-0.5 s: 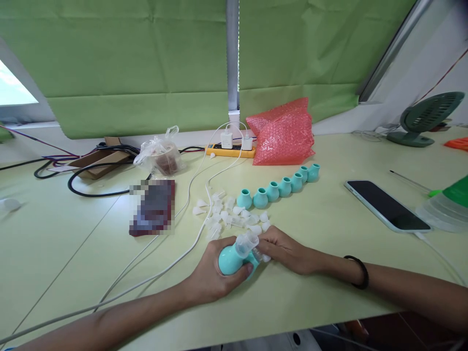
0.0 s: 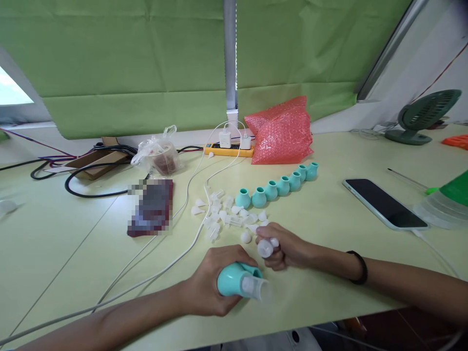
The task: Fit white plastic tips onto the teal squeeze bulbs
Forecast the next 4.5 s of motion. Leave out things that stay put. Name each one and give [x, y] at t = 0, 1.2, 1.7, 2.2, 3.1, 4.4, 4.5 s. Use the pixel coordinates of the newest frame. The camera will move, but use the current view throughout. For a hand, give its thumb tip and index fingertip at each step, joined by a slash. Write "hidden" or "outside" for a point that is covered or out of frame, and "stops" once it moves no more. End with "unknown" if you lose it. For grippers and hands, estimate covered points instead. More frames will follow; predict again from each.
teal squeeze bulb with clear tube top: [234, 280] [221, 255] [213, 245] [214, 244] [222, 251] stops
teal squeeze bulb with open neck: [252, 271] [244, 252] [288, 202] [285, 194] [284, 198] stops
left hand: [249, 288]/[258, 272] [247, 259]/[246, 245] [236, 243]/[234, 228] [239, 242]/[233, 238] [245, 257]/[240, 248] [242, 250]/[237, 247] [243, 252]/[238, 247]
right hand: [255, 231]/[274, 247] [251, 267]/[249, 256] [290, 198]/[298, 209] [284, 192]/[290, 198] [268, 221]/[264, 212] [248, 248]/[246, 245] [249, 250]/[248, 247]

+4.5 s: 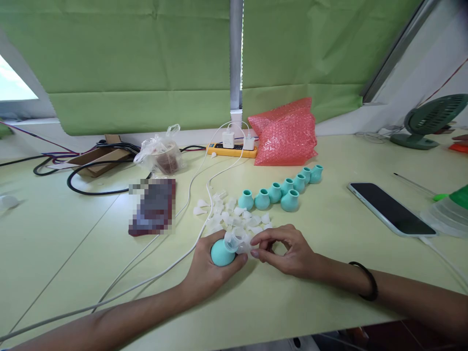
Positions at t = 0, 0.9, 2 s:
teal squeeze bulb with clear tube top: [224, 252] [224, 254] [231, 265]
left hand: [247, 255]/[242, 250] [246, 258]/[242, 253] [245, 270]/[246, 255]
right hand: [254, 254]/[253, 250] [256, 258]/[250, 257] [258, 259]/[253, 259]

